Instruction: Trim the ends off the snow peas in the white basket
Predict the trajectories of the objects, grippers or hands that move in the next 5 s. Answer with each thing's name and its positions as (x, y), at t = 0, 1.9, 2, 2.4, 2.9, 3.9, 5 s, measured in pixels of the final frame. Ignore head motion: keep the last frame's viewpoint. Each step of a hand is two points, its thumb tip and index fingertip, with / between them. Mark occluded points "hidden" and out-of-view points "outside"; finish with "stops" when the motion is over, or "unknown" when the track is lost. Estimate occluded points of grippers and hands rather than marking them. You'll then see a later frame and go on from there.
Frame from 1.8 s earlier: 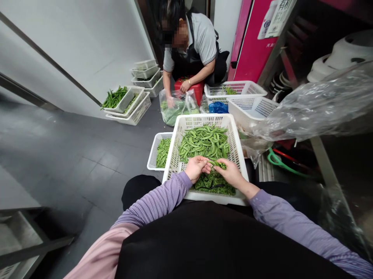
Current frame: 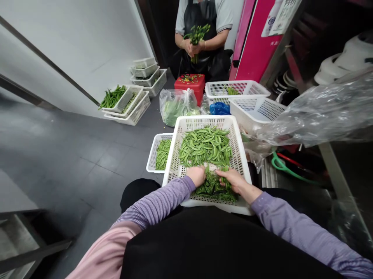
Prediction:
handful of green snow peas: (224, 178) (217, 186) (218, 183) (243, 165) (223, 179) (224, 174) (227, 176)
left hand: (205, 173)/(202, 170) (209, 188)/(206, 187) (211, 183)/(210, 186) (200, 169)/(198, 166) (212, 176)/(208, 182) (213, 176)/(214, 181) (208, 182)/(206, 185)

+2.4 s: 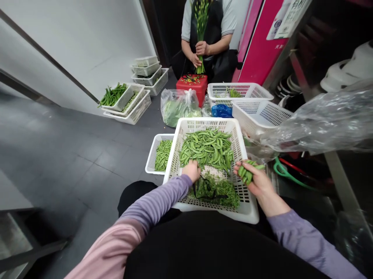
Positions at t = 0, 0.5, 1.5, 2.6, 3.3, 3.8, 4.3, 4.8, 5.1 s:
handful of green snow peas: (247, 172) (225, 185) (227, 181) (229, 182) (235, 171) (220, 183) (230, 181) (230, 180) (218, 198)
left hand: (200, 173)/(198, 170) (213, 181)/(209, 188) (215, 182)/(216, 187) (209, 187)/(206, 190) (202, 170)/(201, 170) (213, 185)/(213, 191) (208, 196)/(207, 201) (218, 186)/(217, 190) (212, 195)/(207, 196)
right hand: (240, 165)/(240, 162) (219, 176)/(220, 177) (221, 182)/(220, 177) (227, 174)/(227, 175) (228, 172)/(227, 168) (217, 185)/(213, 182) (223, 181)/(221, 176) (227, 176)/(226, 167) (221, 195)/(213, 190)

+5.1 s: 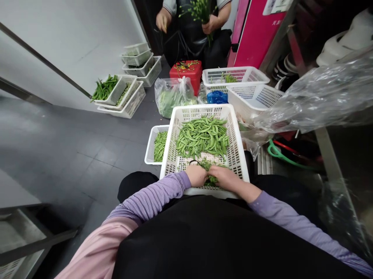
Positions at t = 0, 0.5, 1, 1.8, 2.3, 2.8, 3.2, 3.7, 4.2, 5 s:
handful of green snow peas: (212, 179) (249, 150) (227, 159) (220, 164) (224, 160) (223, 158) (244, 152) (204, 167) hidden hidden
left hand: (207, 177)/(202, 179) (204, 167)/(207, 164) (213, 161)/(209, 159) (211, 163)/(211, 165) (206, 168)/(207, 167) (216, 162)/(215, 160) (201, 172)/(200, 167) (198, 181)/(196, 181) (192, 179)/(192, 179) (203, 171)/(204, 175)
right hand: (215, 176)/(208, 173) (244, 142)/(243, 141) (221, 154)/(223, 152) (214, 166)/(212, 164) (217, 158)/(218, 154) (215, 162)/(213, 158) (239, 143)/(238, 140) (199, 159)/(198, 158) (141, 122)/(147, 124) (206, 172)/(203, 170)

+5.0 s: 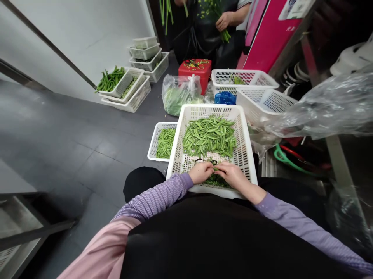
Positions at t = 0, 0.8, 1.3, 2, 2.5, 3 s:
handful of green snow peas: (214, 168) (226, 162) (211, 172) (232, 148) hidden hidden
left hand: (212, 169)/(213, 173) (203, 172)/(207, 161) (208, 173)/(207, 175) (200, 178)/(208, 171) (205, 170)/(209, 172) (206, 168)/(207, 170)
right hand: (216, 170)/(212, 169) (223, 164)/(223, 162) (213, 173)/(209, 164) (234, 146)/(232, 144) (229, 153)/(224, 152) (218, 155)/(217, 155)

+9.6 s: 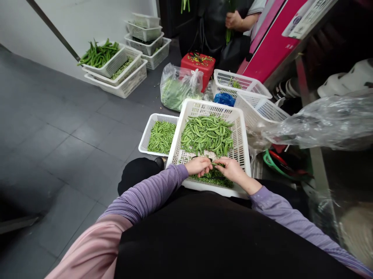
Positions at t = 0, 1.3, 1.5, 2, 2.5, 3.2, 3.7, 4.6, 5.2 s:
handful of green snow peas: (217, 164) (213, 172) (215, 169) (244, 147) (231, 153) (214, 161) (223, 161) (219, 157) (217, 155)
left hand: (210, 164)/(211, 169) (208, 172)/(205, 174) (208, 167)/(207, 173) (198, 173)/(197, 174) (202, 170)/(205, 172) (209, 162)/(208, 164) (207, 167)/(210, 168) (199, 173)/(202, 169) (205, 162)/(207, 166)
right hand: (216, 166)/(212, 164) (210, 172)/(211, 175) (209, 169)/(210, 171) (242, 137)/(239, 142) (216, 151)/(214, 150) (213, 162)/(210, 160) (219, 159)/(215, 156) (218, 151)/(216, 149) (216, 157)/(215, 155)

